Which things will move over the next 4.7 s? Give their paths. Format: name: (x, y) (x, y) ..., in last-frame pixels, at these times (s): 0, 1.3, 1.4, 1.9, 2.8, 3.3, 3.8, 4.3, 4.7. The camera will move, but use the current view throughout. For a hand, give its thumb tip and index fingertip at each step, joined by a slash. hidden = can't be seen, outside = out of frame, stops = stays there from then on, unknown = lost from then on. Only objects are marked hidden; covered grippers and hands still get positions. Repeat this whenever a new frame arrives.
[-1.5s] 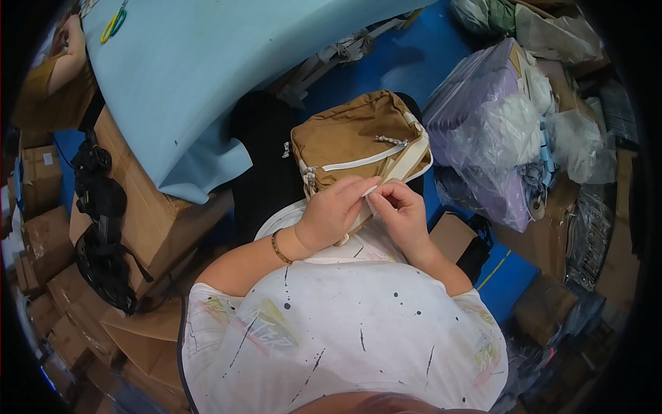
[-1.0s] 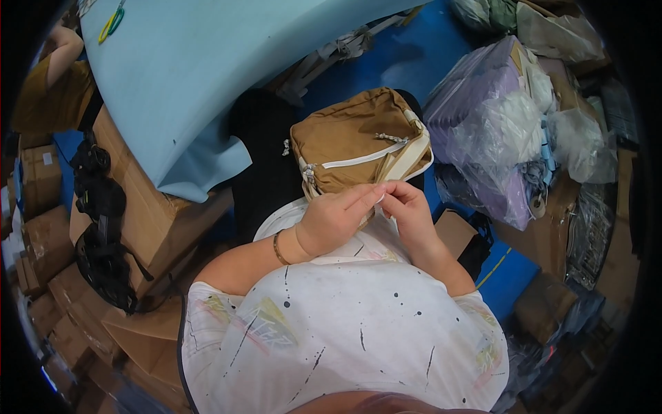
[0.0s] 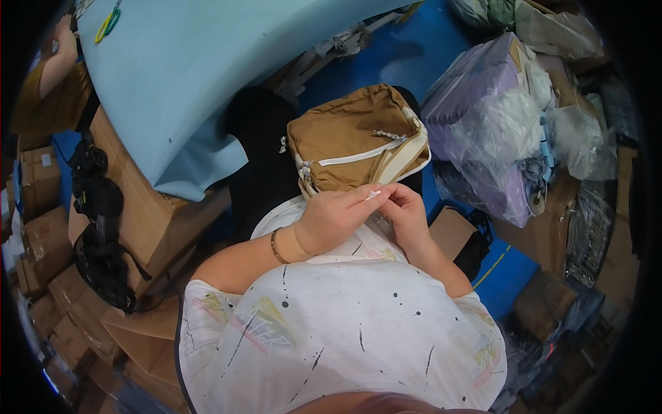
tan and orange zippered bag: (357, 138) (357, 135) (355, 135) (357, 135) (358, 135) (357, 130) (360, 141) (341, 174) (339, 171)
small white tie strip: (373, 195) (370, 193) hidden hidden hidden (374, 184) (353, 201) (346, 212) (342, 219)
left hand: (367, 208)/(383, 194) (367, 206)/(367, 195) (370, 212)/(370, 199) (365, 221)/(377, 207) (375, 214)/(381, 198) (364, 197)/(372, 182) (338, 226)/(351, 195) (341, 246)/(350, 219) (343, 241)/(342, 219)
right hand: (377, 201)/(376, 193) (379, 186)/(392, 174) (376, 191)/(387, 181) (373, 205)/(374, 193) (366, 204)/(374, 198) (377, 171)/(391, 161) (372, 191)/(399, 174) (333, 246)/(329, 242) (349, 208)/(356, 189)

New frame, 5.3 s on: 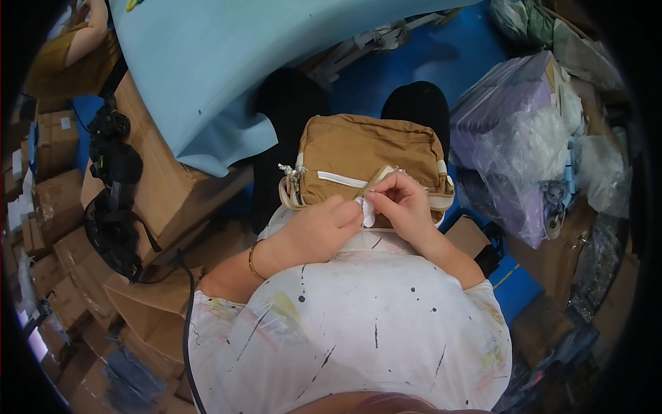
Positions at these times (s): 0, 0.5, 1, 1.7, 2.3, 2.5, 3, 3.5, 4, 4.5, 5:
tan and orange zippered bag: (370, 166) (373, 165) (371, 165) (372, 164) (378, 158) (372, 149) (375, 148) (377, 163) (377, 161) (386, 128) (434, 45)
small white tie strip: (366, 211) (364, 212) (362, 214) (366, 212) (374, 212) (379, 194) (382, 184) (378, 223) (364, 184) hidden hidden
left hand: (354, 233)/(359, 222) (367, 234)/(369, 220) (359, 236)/(358, 220) (362, 236)/(363, 219) (376, 233)/(385, 202) (375, 215)/(379, 186) (376, 214)/(378, 206) (352, 244)/(373, 198) (333, 179)/(333, 160) (264, 193)/(264, 190) (257, 211)/(256, 205)
right hand: (368, 198)/(372, 195) (350, 220)/(354, 218) (375, 204)/(381, 197) (381, 201)/(383, 191) (378, 212)/(377, 207) (375, 194)/(378, 189) (375, 192)/(385, 188) (401, 232)/(403, 212) (380, 224)/(373, 181) (424, 142)/(412, 133) (507, 67)/(469, 41)

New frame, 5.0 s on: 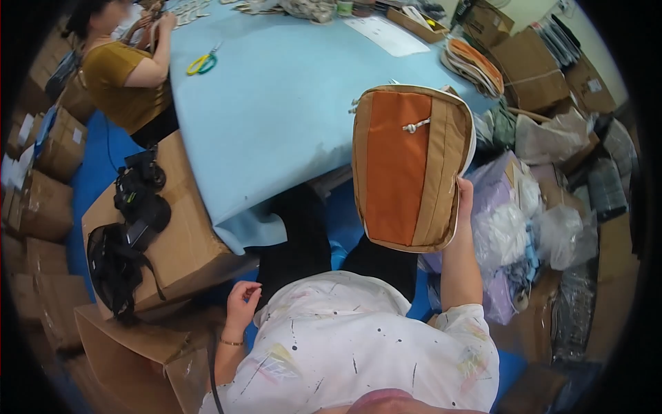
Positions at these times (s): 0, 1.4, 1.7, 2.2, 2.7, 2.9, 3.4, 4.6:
tan and orange zippered bag: (411, 168) (299, 228) (307, 216) (156, 135) (93, 277) (63, 374) (149, 370) hidden
small white tie strip: hidden (356, 211) (359, 196) (193, 236) (91, 321) hidden hidden hidden
left hand: (258, 291)/(258, 286) (268, 250)/(255, 225) (258, 271)/(249, 246) (185, 321)/(109, 262) (72, 323)/(72, 319) unknown
right hand: (458, 179)/(433, 165) (348, 243)/(339, 222) (346, 229)/(342, 203) (197, 188)/(158, 183) (162, 271)/(107, 277) (212, 197)/(166, 179) (316, 211)/(304, 191) (422, 209)/(462, 159)

